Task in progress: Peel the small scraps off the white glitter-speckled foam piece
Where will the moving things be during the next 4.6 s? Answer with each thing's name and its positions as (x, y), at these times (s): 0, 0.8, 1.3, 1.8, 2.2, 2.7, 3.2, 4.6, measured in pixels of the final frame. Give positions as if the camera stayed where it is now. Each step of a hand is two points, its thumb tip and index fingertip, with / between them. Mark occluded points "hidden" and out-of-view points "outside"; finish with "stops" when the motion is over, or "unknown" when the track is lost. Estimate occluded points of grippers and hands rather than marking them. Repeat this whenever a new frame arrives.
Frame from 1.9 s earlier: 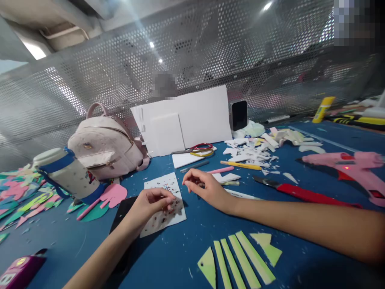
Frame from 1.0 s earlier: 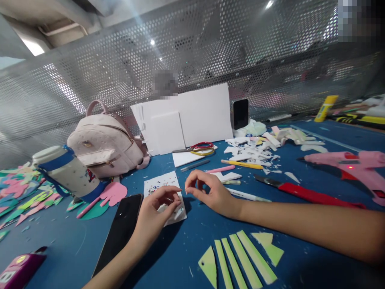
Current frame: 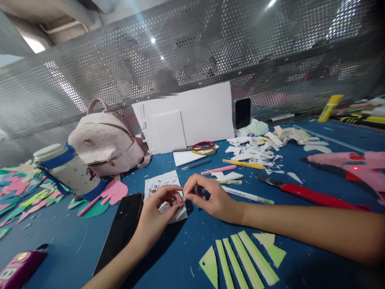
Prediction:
left hand: (182, 203)/(182, 191) (179, 198)/(178, 186) (184, 210)/(183, 214) (180, 202)/(180, 206) (180, 200)/(176, 199) (181, 201)/(176, 195) (183, 203)/(176, 194) (182, 201)/(173, 190)

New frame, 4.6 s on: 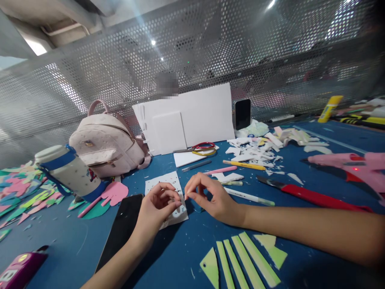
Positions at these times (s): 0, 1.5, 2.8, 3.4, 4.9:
tiny white foam scrap: (185, 198) (184, 198) (182, 198) (184, 190) (181, 197)
left hand: (182, 202)/(174, 191) (178, 197)/(170, 188) (180, 199)/(175, 193) (176, 196)/(175, 194) (178, 197)/(174, 193)
right hand: (191, 192)/(190, 196) (190, 193)/(189, 196) (184, 198)/(185, 199) (188, 187)/(188, 188) (183, 195)/(183, 198)

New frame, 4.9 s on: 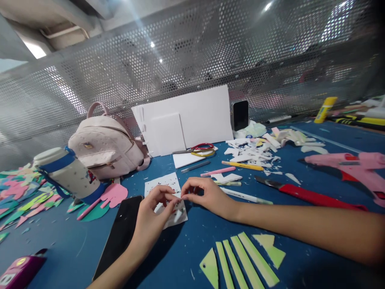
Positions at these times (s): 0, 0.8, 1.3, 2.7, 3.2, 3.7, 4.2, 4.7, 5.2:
left hand: (177, 198)/(173, 194) (180, 205)/(182, 208) (180, 206)/(183, 211) (178, 202)/(172, 193) (179, 202)/(173, 193) (179, 201)/(174, 193) stops
right hand: (182, 196)/(182, 199) (184, 188)/(185, 191) (184, 188)/(185, 190) (185, 195)/(187, 197) stops

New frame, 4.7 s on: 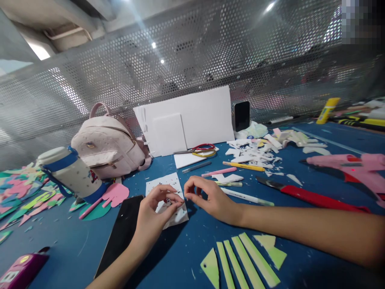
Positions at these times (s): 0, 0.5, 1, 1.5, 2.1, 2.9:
left hand: (179, 202)/(175, 194) (177, 200)/(176, 194) (179, 200)/(177, 197) (180, 201)/(177, 199) (188, 218)/(197, 220) (181, 200)/(184, 200)
right hand: (187, 194)/(187, 196) (185, 195)/(186, 197) (184, 198)/(184, 199) (184, 202)/(181, 203) (189, 183)/(190, 186) (188, 191)/(182, 195)

